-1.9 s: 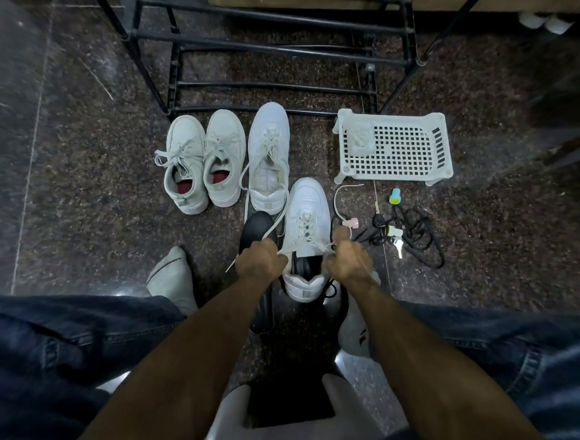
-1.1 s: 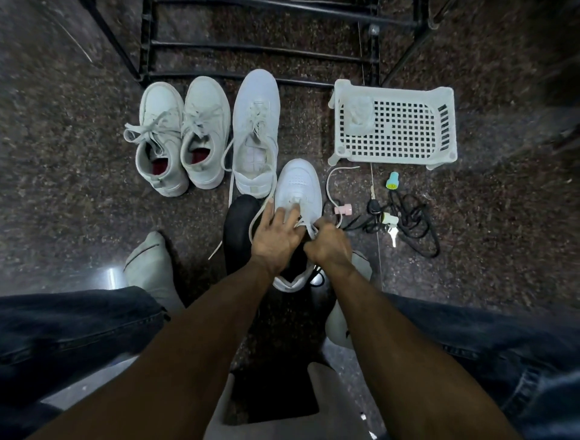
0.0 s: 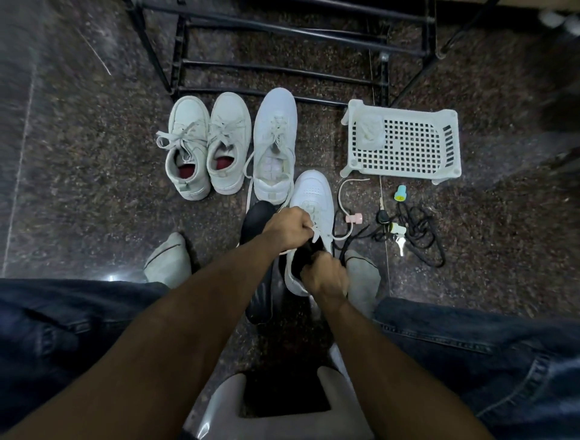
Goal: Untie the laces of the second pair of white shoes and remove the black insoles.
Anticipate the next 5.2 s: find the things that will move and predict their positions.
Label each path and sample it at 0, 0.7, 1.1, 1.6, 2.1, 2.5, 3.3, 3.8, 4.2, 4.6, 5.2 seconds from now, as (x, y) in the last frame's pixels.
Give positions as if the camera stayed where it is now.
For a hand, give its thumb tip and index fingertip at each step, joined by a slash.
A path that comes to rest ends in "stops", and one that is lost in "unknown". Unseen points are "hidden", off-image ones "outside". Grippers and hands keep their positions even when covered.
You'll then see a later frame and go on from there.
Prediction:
large white sneaker: (312, 227) (312, 228) (312, 227) (311, 227) (311, 229) (310, 230) (313, 233) (313, 235) (311, 236) stops
black insole: (304, 258) hidden hidden (305, 261) (306, 265) (310, 268) (321, 270) (322, 286) (321, 291) (330, 282) (312, 294)
left hand: (307, 232)/(311, 231) (306, 236)/(311, 233) (307, 235)/(311, 232) (307, 234)/(311, 234) (302, 240)/(308, 241) (303, 241)/(308, 241) (307, 246)/(311, 245) (308, 247)/(311, 248) (305, 248)/(310, 249) (304, 245)/(310, 243) (302, 259)/(294, 266)
right hand: (312, 266)/(314, 264) (299, 258)/(316, 260) (293, 255)/(300, 262) (311, 265)/(316, 263) (316, 267)/(312, 258) (319, 265)/(319, 260) (333, 260)/(337, 261) (307, 284)/(323, 277) (302, 302)/(320, 288) (320, 284)/(335, 278) (294, 301)/(329, 279)

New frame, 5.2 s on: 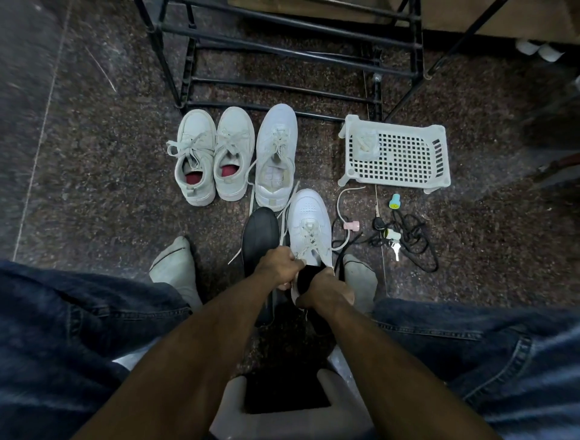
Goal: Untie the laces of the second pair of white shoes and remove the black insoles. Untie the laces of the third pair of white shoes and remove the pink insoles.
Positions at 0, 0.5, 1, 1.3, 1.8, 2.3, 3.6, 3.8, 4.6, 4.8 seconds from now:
large white sneaker: (310, 243) (312, 240) (309, 237) (310, 236) (308, 235) (308, 242) (322, 162) stops
black insole: (314, 290) (327, 287) (315, 288) (315, 291) (332, 289) (346, 234) (303, 264) (298, 260) (291, 258) (291, 258)
left hand: (303, 261)/(296, 267) (298, 257)/(298, 257) (296, 259)/(295, 259) (292, 256)/(293, 255) (298, 257)/(289, 262) (297, 276)/(287, 282) (263, 251)/(269, 247) (267, 246)/(270, 244) (230, 194)/(228, 171) (230, 189)/(229, 168)
right hand: (295, 300)/(328, 280) (311, 286)/(324, 276) (299, 290)/(326, 273) (293, 293)/(308, 290) (316, 293)/(329, 288) (327, 246)/(344, 235) (283, 279)/(313, 273) (293, 280)/(316, 256) (277, 203)/(270, 186) (278, 193)/(269, 180)

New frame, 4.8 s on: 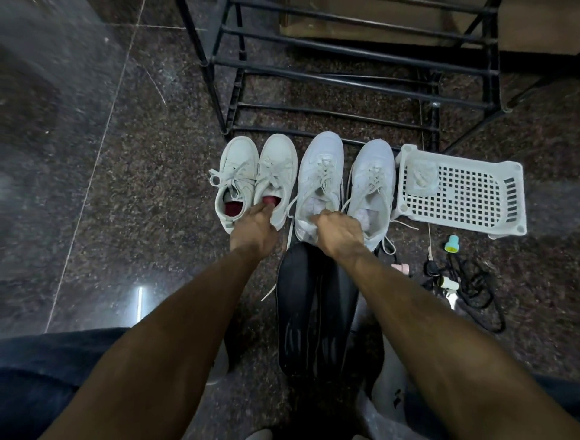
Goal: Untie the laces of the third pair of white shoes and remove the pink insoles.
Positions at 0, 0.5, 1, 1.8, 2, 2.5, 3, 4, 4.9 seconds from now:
small off-white sneaker: (237, 182) (237, 185) (236, 227) (241, 241) (239, 245) (242, 247) (240, 249) (247, 256) (247, 256)
left hand: (270, 224)/(270, 201) (241, 236)/(239, 224) (215, 243)/(215, 246) (233, 236)/(234, 236) (209, 207)/(208, 207) (222, 240)/(222, 241) (201, 192)/(206, 200) (233, 261)/(233, 263) (177, 231)/(176, 235)
right hand: (320, 231)/(311, 215) (279, 239)/(266, 211) (249, 264)/(252, 248) (246, 275)/(254, 272) (245, 279)/(254, 275) (237, 261)/(240, 244) (246, 261)/(237, 247) (249, 263)/(245, 255) (274, 235)/(277, 212)

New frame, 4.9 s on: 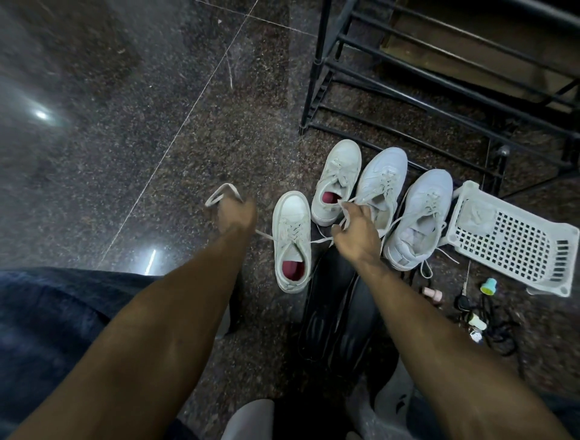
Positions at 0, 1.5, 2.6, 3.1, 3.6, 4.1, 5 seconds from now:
pink insole: (293, 269) (293, 269) hidden hidden (308, 261) (325, 275) (339, 295)
left hand: (249, 198)/(244, 201) (296, 244)/(288, 241) (298, 238)/(291, 241) (302, 238)/(295, 240) (302, 241)/(295, 243) (304, 246)/(297, 241) (295, 263)/(285, 264)
right hand: (333, 226)/(340, 207) (304, 260)/(312, 258) (282, 253)/(285, 254) (300, 253)/(304, 251) (324, 257)/(315, 251) (317, 274)/(340, 263) (341, 298)/(345, 290)

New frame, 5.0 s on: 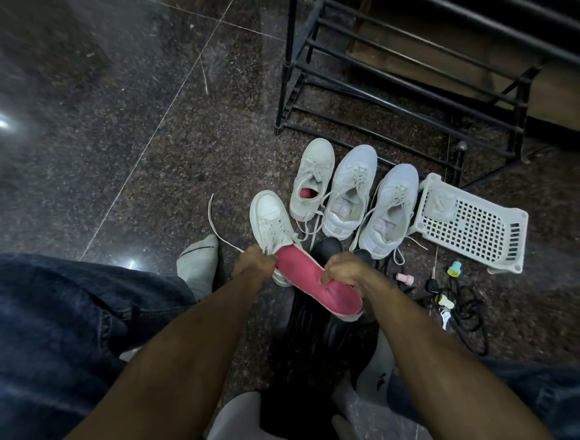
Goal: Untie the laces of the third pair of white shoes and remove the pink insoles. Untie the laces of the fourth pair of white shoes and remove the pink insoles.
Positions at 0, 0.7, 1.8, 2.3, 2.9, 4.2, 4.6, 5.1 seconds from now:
small off-white sneaker: (274, 236) (265, 189) (270, 167) stops
pink insole: (317, 281) (315, 291) (261, 268) stops
small off-white sneaker: (312, 179) (312, 179) (313, 175) (306, 209) (303, 214) stops
left hand: (275, 256)/(266, 258) (246, 198)/(247, 196) (288, 180)/(295, 178) (306, 208)/(311, 210) (313, 127)/(315, 122) (302, 223)/(303, 205) (286, 212)/(293, 198) (277, 166)/(281, 170)
right hand: (320, 286)/(323, 277) (323, 296)/(319, 292) (301, 216)/(302, 203) (299, 242)/(295, 240) (293, 255)/(291, 253) (309, 216)/(309, 221) (326, 191)/(327, 194) (355, 183)/(352, 194)

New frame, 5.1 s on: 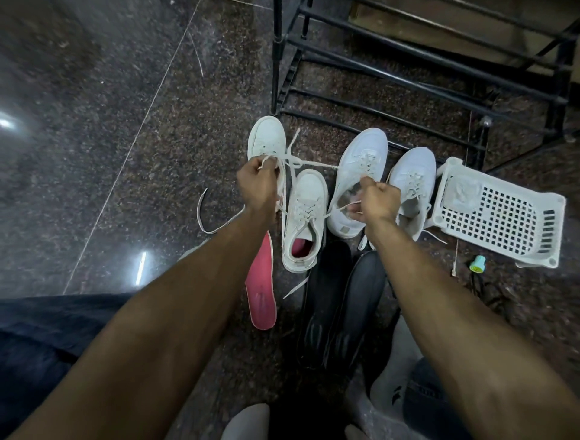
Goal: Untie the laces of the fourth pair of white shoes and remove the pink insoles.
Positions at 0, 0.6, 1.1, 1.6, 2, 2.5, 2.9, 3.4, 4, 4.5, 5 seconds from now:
left hand: (272, 163)/(276, 168) (297, 202)/(288, 178) (283, 225)/(275, 219) (300, 238)/(301, 222) (300, 219)/(296, 219) (299, 222)/(294, 226) (299, 223)/(294, 228) (298, 224)/(290, 229) (298, 225)/(294, 228) (298, 224)/(297, 225) (300, 224)/(301, 221)
right hand: (362, 177)/(360, 191) (326, 213)/(340, 197) (329, 240)/(329, 245) (314, 239)/(322, 249) (312, 236)/(323, 245) (299, 242)/(302, 239) (291, 247)/(299, 239) (289, 246)/(293, 247) (299, 268)/(301, 263) (296, 266)/(293, 247) (288, 238)/(283, 240)

